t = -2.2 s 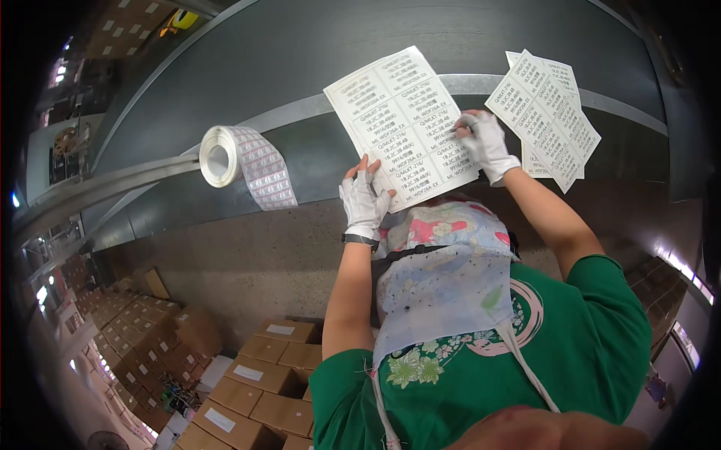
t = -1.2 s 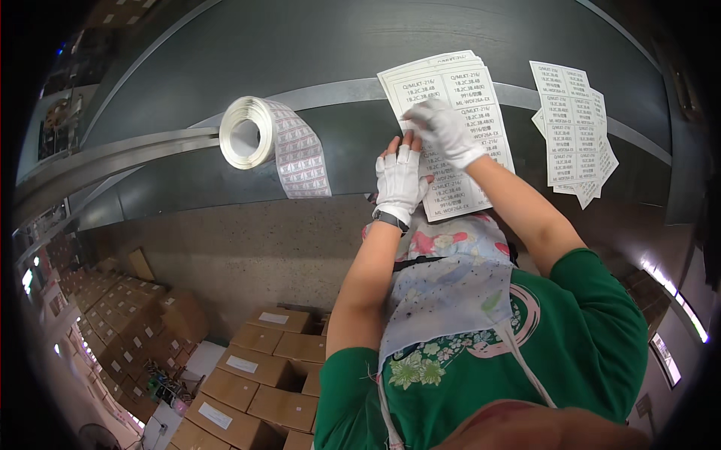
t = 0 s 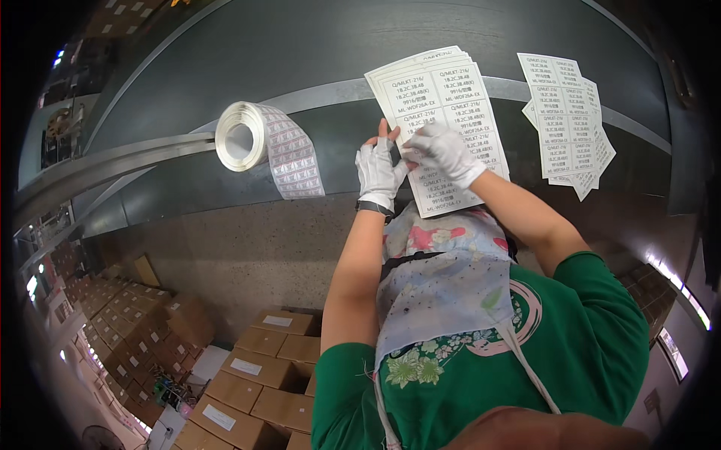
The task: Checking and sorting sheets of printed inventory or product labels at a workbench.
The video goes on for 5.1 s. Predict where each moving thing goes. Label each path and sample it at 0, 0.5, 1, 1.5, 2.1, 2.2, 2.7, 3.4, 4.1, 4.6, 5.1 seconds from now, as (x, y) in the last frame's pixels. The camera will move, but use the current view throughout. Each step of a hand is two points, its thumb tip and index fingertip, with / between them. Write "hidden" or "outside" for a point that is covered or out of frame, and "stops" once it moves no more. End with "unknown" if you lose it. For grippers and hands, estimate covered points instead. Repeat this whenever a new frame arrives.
printed label sheet: (443, 135) (446, 135) (442, 127) (441, 125) (442, 123) (442, 122) (430, 138) (435, 135) (440, 135) (447, 136) (472, 137)
left hand: (407, 162)/(382, 119) (409, 165)/(379, 119) (406, 153)/(379, 110) (418, 178)/(393, 133) (417, 193)/(413, 147) (418, 200)/(427, 161) (441, 203)/(453, 168) (404, 186)/(403, 162) (398, 190)/(401, 156) (389, 186)/(399, 166) (408, 180)/(424, 169)
right hand: (422, 154)/(409, 143) (465, 143)/(452, 135) (498, 144)/(486, 133) (431, 174)/(419, 165) (513, 139)/(511, 132) (490, 135)/(490, 129) (443, 101)/(439, 94) (380, 150)/(367, 140) (512, 154)/(505, 141) (517, 138)/(515, 131) (490, 120)/(488, 116)

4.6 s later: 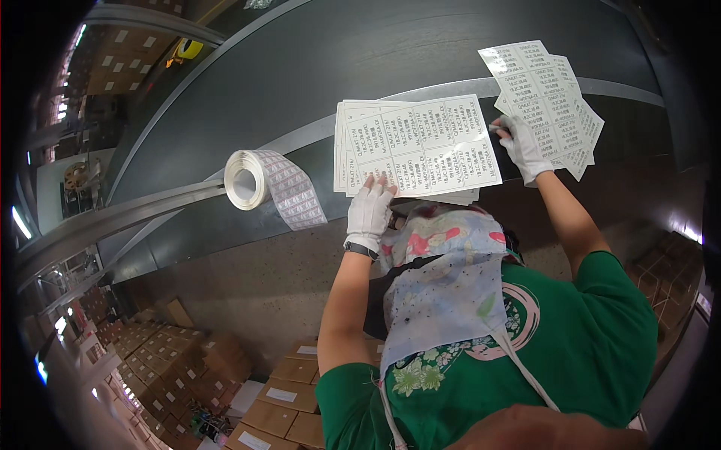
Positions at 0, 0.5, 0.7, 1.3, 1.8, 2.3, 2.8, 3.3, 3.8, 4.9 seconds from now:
printed label sheet: (424, 146) (434, 142) (463, 161) (546, 124) (539, 104) stops
printed label sheet: hidden hidden (396, 151) (413, 148) (408, 149) (409, 142) (411, 145) (405, 140) (408, 144) (414, 146)
left hand: (386, 204)/(391, 184) (390, 195)/(401, 182) (428, 177)/(442, 174) (430, 164)/(418, 124) (415, 198)/(402, 159) (421, 189)/(405, 159) (389, 202)/(369, 173) (383, 206)/(365, 176) (384, 207)/(373, 184) (386, 203)/(366, 176)
right hand: (498, 132)/(495, 126) (465, 122)/(464, 118) (478, 130)/(471, 125) (563, 113)/(561, 109) (514, 118)/(515, 115) (463, 117)/(466, 118) (445, 138)/(443, 133) (426, 131)/(426, 125) (350, 175)/(339, 169) (470, 111)/(463, 105)

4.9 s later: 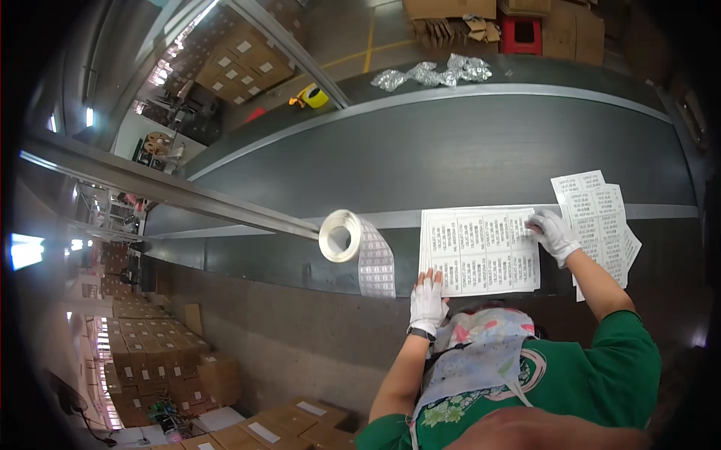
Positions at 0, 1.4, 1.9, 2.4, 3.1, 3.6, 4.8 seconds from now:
left hand: (446, 296)/(437, 268) (466, 283)/(443, 259) (464, 295)/(458, 268) (463, 295)/(457, 266) (467, 289)/(449, 256) (460, 285)/(432, 247) (461, 287)/(446, 251)
right hand: (534, 230)/(530, 225) (519, 260)/(521, 252) (439, 263)/(434, 258) (507, 240)/(498, 233) (515, 239)/(508, 230) (465, 277)/(457, 269) (463, 290)/(456, 285)

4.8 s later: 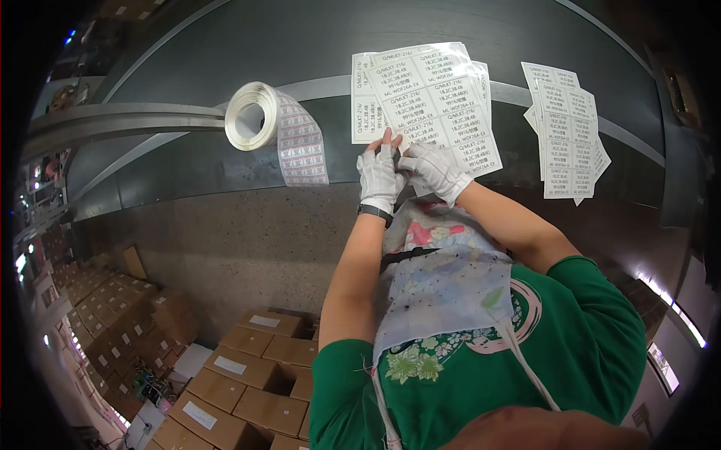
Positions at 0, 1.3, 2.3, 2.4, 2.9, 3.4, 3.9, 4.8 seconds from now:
printed label sheet: (435, 117) (474, 119) (561, 142) stops
printed label sheet: hidden (433, 113) (442, 134) (442, 135) (444, 135) (446, 136) (444, 134) (442, 118)
left hand: (408, 170)/(389, 127) (431, 166)/(413, 128) (421, 180)/(413, 143) (421, 180)/(413, 143) (418, 180)/(412, 140) (415, 174)/(400, 127) (410, 163)/(379, 115) (416, 164)/(396, 118)
right hand: (411, 173)/(402, 167) (524, 140)/(524, 135) (396, 128)/(387, 122) (396, 129)/(386, 122) (484, 106)/(474, 98) (493, 111)/(483, 100) (420, 157)/(409, 149) (447, 155)/(438, 146)

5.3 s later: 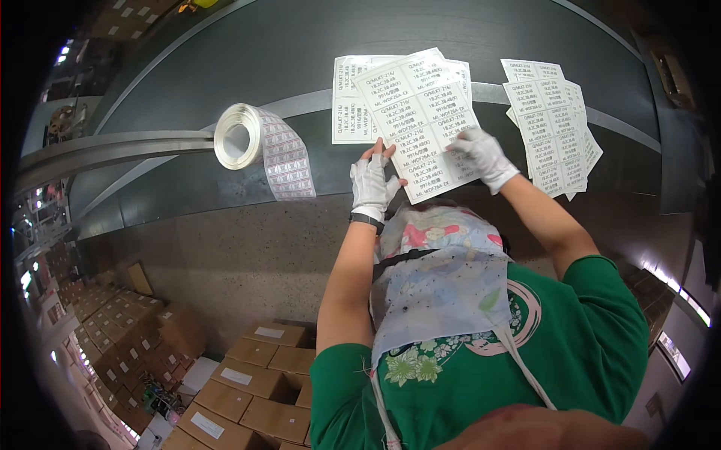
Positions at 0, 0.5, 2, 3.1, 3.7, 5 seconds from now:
printed label sheet: (420, 124) (428, 126) (433, 133) (472, 154) (555, 154) (551, 145)
left hand: (403, 182)/(381, 138) (414, 207)/(412, 164) (392, 194)/(388, 158) (427, 187)/(442, 182) (413, 177)/(407, 145) (405, 191)/(387, 152)
right hand: (462, 154)/(451, 148) (465, 144)/(466, 129) (498, 147)/(491, 133) (456, 109)/(452, 107) (594, 132)/(597, 129) (485, 137)/(479, 125)

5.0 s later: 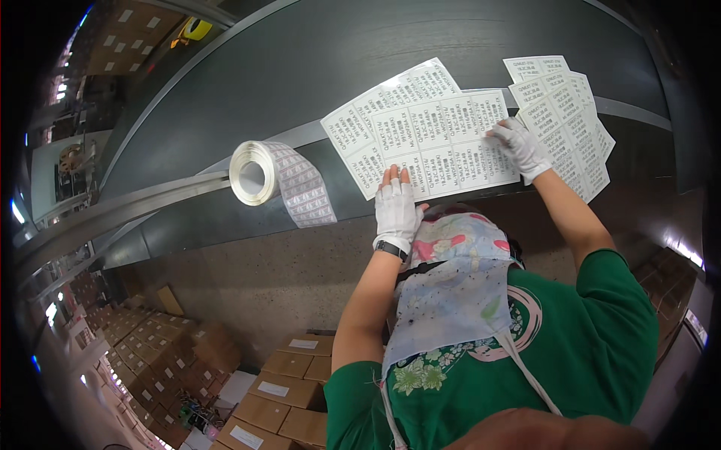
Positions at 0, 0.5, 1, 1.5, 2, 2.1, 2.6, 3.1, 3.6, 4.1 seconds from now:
printed label sheet: (445, 147) (449, 147) (450, 157) (449, 162) (452, 162) (453, 161) (452, 160) (447, 161) (450, 159) (442, 143)
printed label sheet: (397, 125) (397, 125) (431, 91) (443, 89) stops
left hand: (424, 206)/(403, 170) (417, 197)/(400, 165) (415, 131)/(418, 109) (427, 191)/(422, 164) (424, 190)/(421, 161) unknown
right hand: (498, 143)/(490, 132) (522, 142)/(516, 132) (447, 220)/(443, 211) (416, 155)/(411, 148) (460, 130)/(449, 124) (478, 123)/(468, 117) (504, 115)/(497, 108) (419, 183)/(408, 175) (497, 151)/(488, 146) (467, 169)/(455, 163)

